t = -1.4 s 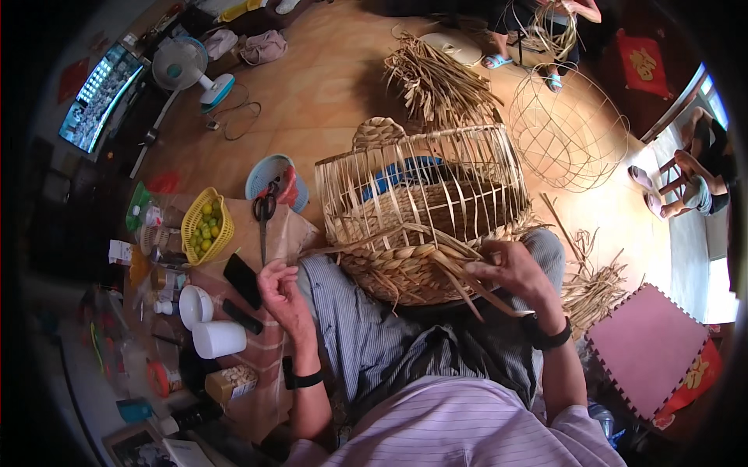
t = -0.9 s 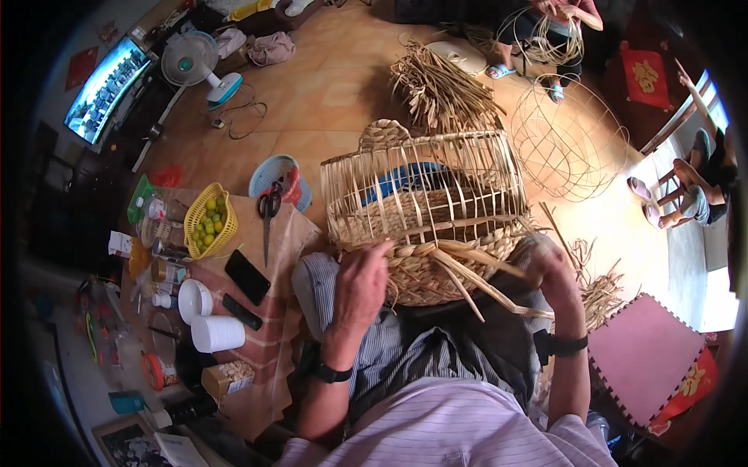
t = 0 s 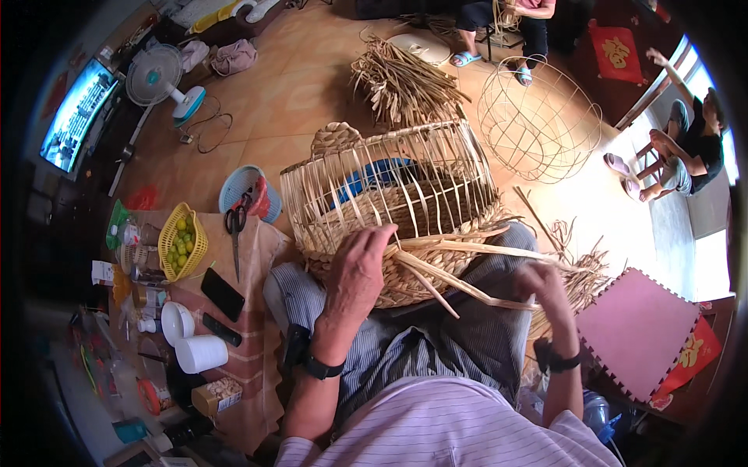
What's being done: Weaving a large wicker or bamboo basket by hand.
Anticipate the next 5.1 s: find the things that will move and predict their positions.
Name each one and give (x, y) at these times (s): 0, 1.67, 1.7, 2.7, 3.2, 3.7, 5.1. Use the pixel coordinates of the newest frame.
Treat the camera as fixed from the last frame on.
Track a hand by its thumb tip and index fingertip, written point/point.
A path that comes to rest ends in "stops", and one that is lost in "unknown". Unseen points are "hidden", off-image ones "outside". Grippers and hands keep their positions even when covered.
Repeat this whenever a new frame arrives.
long flat straw strand: (485, 249) hidden hidden hidden hidden (461, 263) (453, 276)
long flat straw strand: (467, 288) (468, 184) (463, 177) (457, 197) (448, 237) (401, 223) (398, 229)
left hand: (370, 248)/(384, 228) (414, 265)/(399, 228) (420, 265)/(402, 228) (417, 263)/(405, 248) (424, 251)/(416, 242) (422, 236)/(409, 237) (424, 242)/(412, 249)
right hand: (517, 268)/(512, 273) (432, 200)/(428, 202) (429, 198)/(425, 199) (420, 229)/(419, 221) (429, 233)/(429, 211) (458, 186)/(460, 182) (447, 220)/(458, 232)

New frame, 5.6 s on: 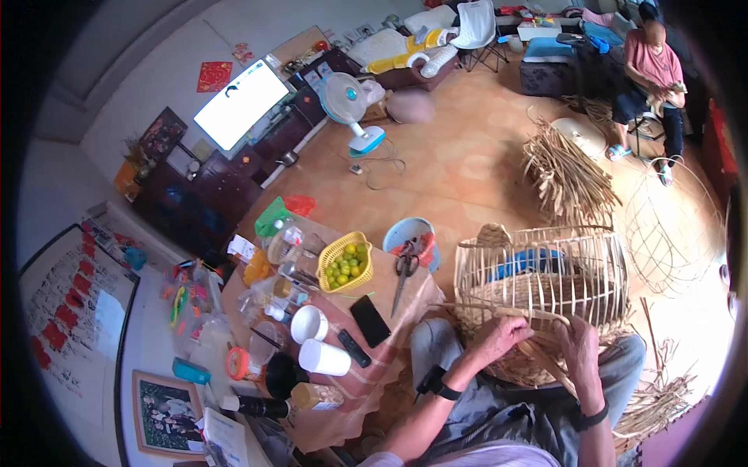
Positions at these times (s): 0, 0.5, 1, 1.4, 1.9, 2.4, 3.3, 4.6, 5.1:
long flat straw strand: (554, 369) (529, 357) (536, 367) (556, 388) (556, 388) (554, 374) (581, 315) (570, 199) (542, 284)
long flat straw strand: (526, 313) (506, 302) (529, 322) (579, 358) (581, 343) (582, 347) (605, 358) (552, 335) (548, 339)
left hand: (530, 332)/(521, 332) (487, 324)/(500, 315) (506, 327)/(521, 316) (507, 332)/(519, 321) (511, 331)/(521, 318) (517, 352)/(527, 327) (522, 336)/(521, 325) (526, 318)/(518, 322) (527, 321)/(520, 318)
right hand: (557, 324)/(565, 331) (540, 354)/(542, 351) (567, 379)/(560, 383) (636, 359)/(624, 354) (591, 380)/(590, 363) (556, 388)/(565, 383) (539, 342)/(550, 330) (535, 278)/(532, 262) (569, 325)/(576, 324)

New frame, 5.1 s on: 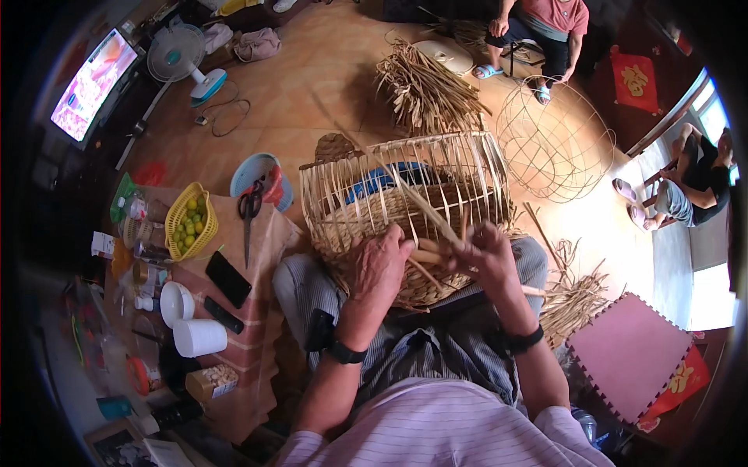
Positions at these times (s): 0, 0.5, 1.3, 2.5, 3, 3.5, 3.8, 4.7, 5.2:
large woven straw basket: (406, 217) (414, 212) (412, 212) (410, 217) (410, 212) (407, 214) (409, 217) (427, 199) (440, 197)
long flat straw strand: (415, 198) (393, 185) (467, 224) (537, 243) (531, 206) (441, 230) (445, 258) (379, 269) (403, 268)
long flat straw strand: (435, 258) (527, 310) (460, 291) (505, 280) (522, 303) stops
left hand: (405, 241)/(396, 239) (382, 252)/(393, 234) (402, 255)/(412, 240) (413, 262)/(420, 244) (414, 255)/(414, 238) (423, 284)/(412, 244) (425, 284)/(414, 242) (413, 279)/(405, 249) (399, 276)/(393, 244)
right hand: (457, 240)/(465, 238) (428, 255)/(443, 256) (514, 257)/(498, 265) (569, 275)/(558, 246) (426, 244)/(442, 234) (407, 220)/(412, 208) (422, 235)/(425, 225) (410, 244)/(412, 226) (417, 249)/(424, 230)

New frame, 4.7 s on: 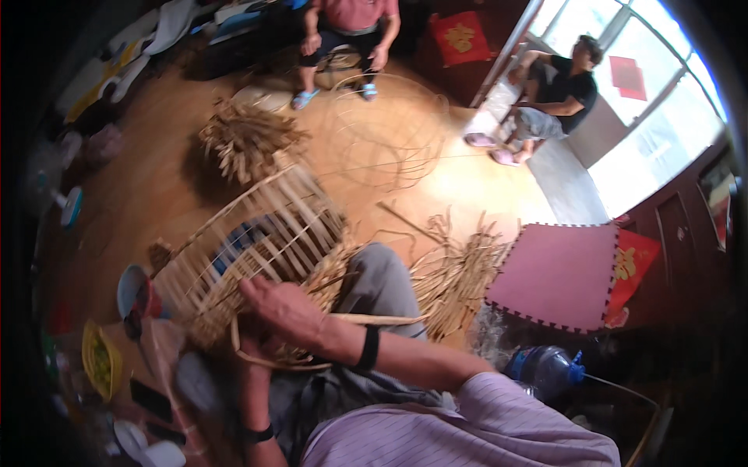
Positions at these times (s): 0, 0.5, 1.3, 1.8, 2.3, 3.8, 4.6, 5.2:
large woven straw basket: (251, 263) (263, 254) (256, 261) (248, 277) (238, 284) stops
long flat straw strand: (240, 348) (258, 338) (287, 321) (305, 312) (332, 309) (346, 281) (322, 287) (323, 287)
long flat straw strand: (376, 319) (376, 319) (345, 329) (323, 336) (335, 343) hidden (385, 345) (292, 331)
left hand: (280, 338)/(259, 315) (266, 342)/(247, 316) (259, 342)/(239, 316) (255, 345)/(241, 319) (265, 323)/(254, 308) (264, 316)/(259, 306) (267, 313)/(268, 303) (269, 320)/(269, 304)
right hand: (252, 314)/(247, 296) (263, 314)/(260, 293) (309, 322)/(312, 310) (327, 286)/(325, 285) (394, 272)/(381, 290) (283, 314)/(290, 305) (304, 330)/(301, 314) (323, 343)/(330, 336)

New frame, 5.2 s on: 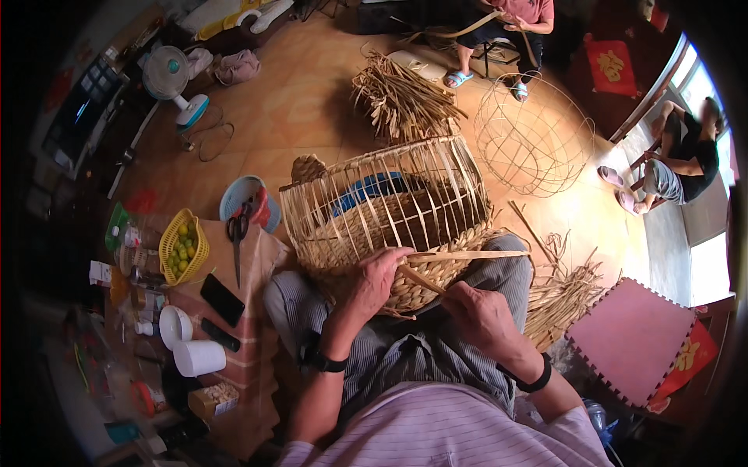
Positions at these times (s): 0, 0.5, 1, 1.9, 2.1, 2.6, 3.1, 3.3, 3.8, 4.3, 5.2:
long flat straw strand: (465, 255) (480, 229) (437, 242) (441, 241) (432, 279) (416, 295) (408, 286) (383, 268) (389, 245) (373, 239) (396, 238)
long flat straw strand: (427, 283) (445, 256) (462, 250) (503, 253) (503, 253) (503, 253) (503, 253) (503, 253) (436, 271) (428, 264) (458, 273)
left hand: (401, 265)/(407, 250) (408, 263)/(405, 253) (403, 255)/(401, 257) (420, 274)/(405, 247) (423, 277)/(404, 249) (431, 271)/(420, 255) (425, 263)/(412, 252) (425, 259)/(415, 245) (422, 249)/(413, 253) (410, 250)/(402, 257) (411, 250)/(394, 262)
right hand: (446, 305)/(455, 301) (507, 231)/(478, 240) (472, 272)/(462, 263) (405, 217)/(404, 213) (415, 231)/(402, 224) (417, 246)/(414, 235) (419, 244)/(424, 230) (430, 237)/(441, 229) (471, 233)/(476, 229) (438, 245)/(440, 248) (441, 222)/(441, 221)

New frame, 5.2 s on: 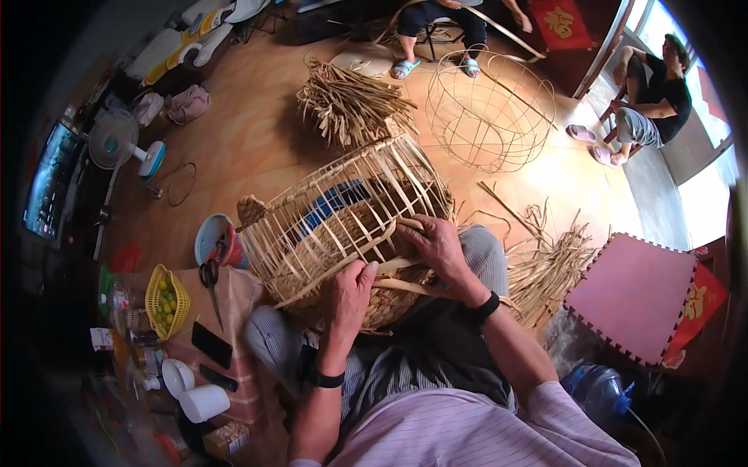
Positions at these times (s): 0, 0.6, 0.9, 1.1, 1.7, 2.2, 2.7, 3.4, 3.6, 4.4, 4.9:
large woven straw basket: (348, 233) (351, 234) (344, 241) stops
long flat straw strand: (356, 255) (348, 254) (365, 260) (365, 270) (427, 269) (480, 259) (383, 278) (400, 277) (388, 287) (391, 298) (410, 308)
long flat straw strand: (415, 288) (370, 308) (372, 319) (375, 330) (397, 329) (407, 283) (317, 236) (316, 289) (326, 260) (346, 260) (377, 260)
left hand: (373, 264)/(361, 280) (336, 283)/(331, 292) (310, 293)/(316, 280) (331, 296)/(338, 279) (340, 304)/(344, 286) (352, 290)/(341, 286) (340, 279)/(332, 276) (343, 274)/(328, 274) (345, 275)/(329, 277) (348, 285)/(350, 270) (347, 282)/(347, 267)
right hand: (398, 229)/(400, 227) (374, 252)/(373, 252) (400, 268)/(393, 269) (417, 274)/(410, 287) (443, 341)/(439, 338) (371, 293)/(369, 260) (312, 223)/(317, 225) (359, 238)/(361, 224) (399, 271)/(402, 263) (411, 262)/(407, 282) (443, 254)/(431, 275)

